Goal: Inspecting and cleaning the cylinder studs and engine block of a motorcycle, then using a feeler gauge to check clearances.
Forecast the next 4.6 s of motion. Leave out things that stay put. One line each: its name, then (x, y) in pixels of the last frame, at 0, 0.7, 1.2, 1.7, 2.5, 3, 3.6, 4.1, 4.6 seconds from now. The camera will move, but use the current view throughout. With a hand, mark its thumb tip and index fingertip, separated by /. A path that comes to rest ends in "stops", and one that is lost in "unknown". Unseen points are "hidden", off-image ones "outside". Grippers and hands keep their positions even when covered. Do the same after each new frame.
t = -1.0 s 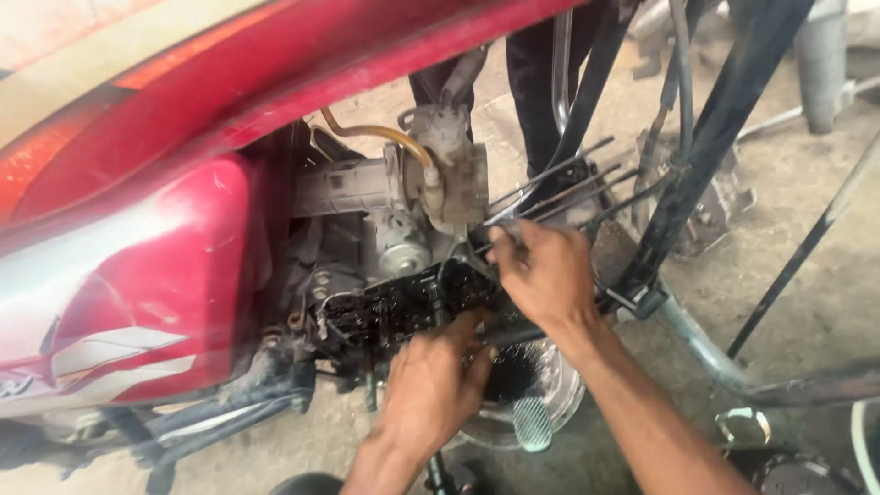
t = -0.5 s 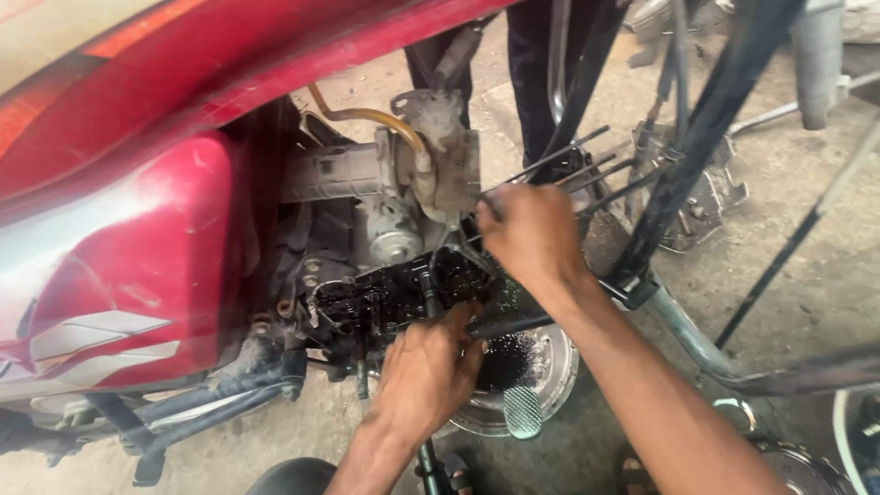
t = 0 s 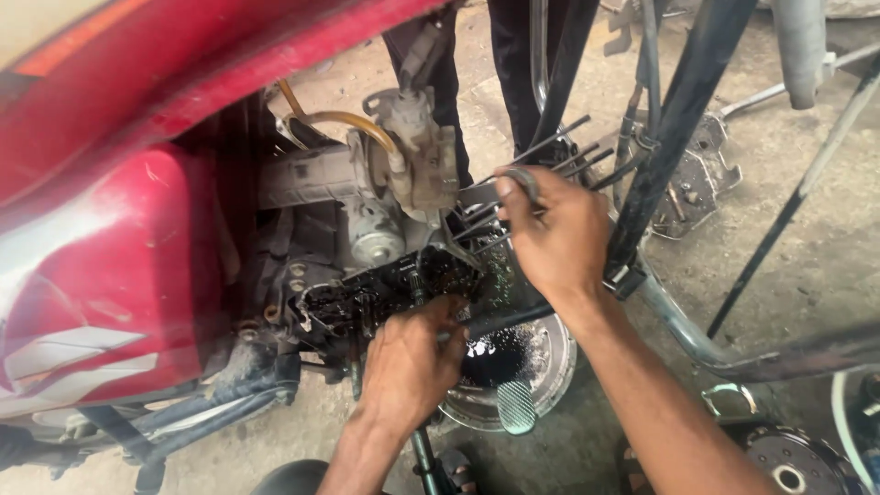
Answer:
small grey metal tool: (521, 183) (515, 181) (513, 181) (512, 190) (484, 205) (463, 212) (466, 196) stops
left hand: (458, 327)/(461, 297) (419, 305)/(419, 270) (427, 307)/(422, 271) (435, 308)/(432, 269) (435, 300)/(436, 265) (346, 256)/(370, 265) (366, 204)/(400, 231) (378, 200)/(398, 222) (366, 206)/(397, 228)
right hand: (504, 182)/(500, 172) (498, 179)/(499, 181) (496, 177)/(497, 173) (495, 183)/(501, 187) (479, 205)/(480, 182) (467, 219)/(472, 196) (488, 201)/(473, 192) (475, 206)/(469, 195) (484, 205)/(473, 207)

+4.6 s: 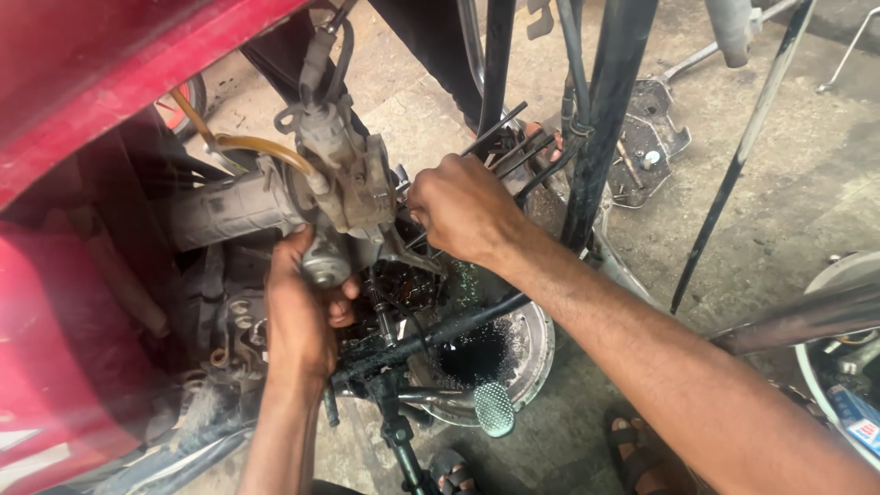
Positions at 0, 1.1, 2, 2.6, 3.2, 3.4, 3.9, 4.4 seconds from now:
right hand: (433, 211)/(422, 214) (431, 212)/(420, 208) (439, 209)/(421, 206) (442, 219)/(430, 208) (431, 201)/(414, 192) (434, 210)/(417, 199) stops

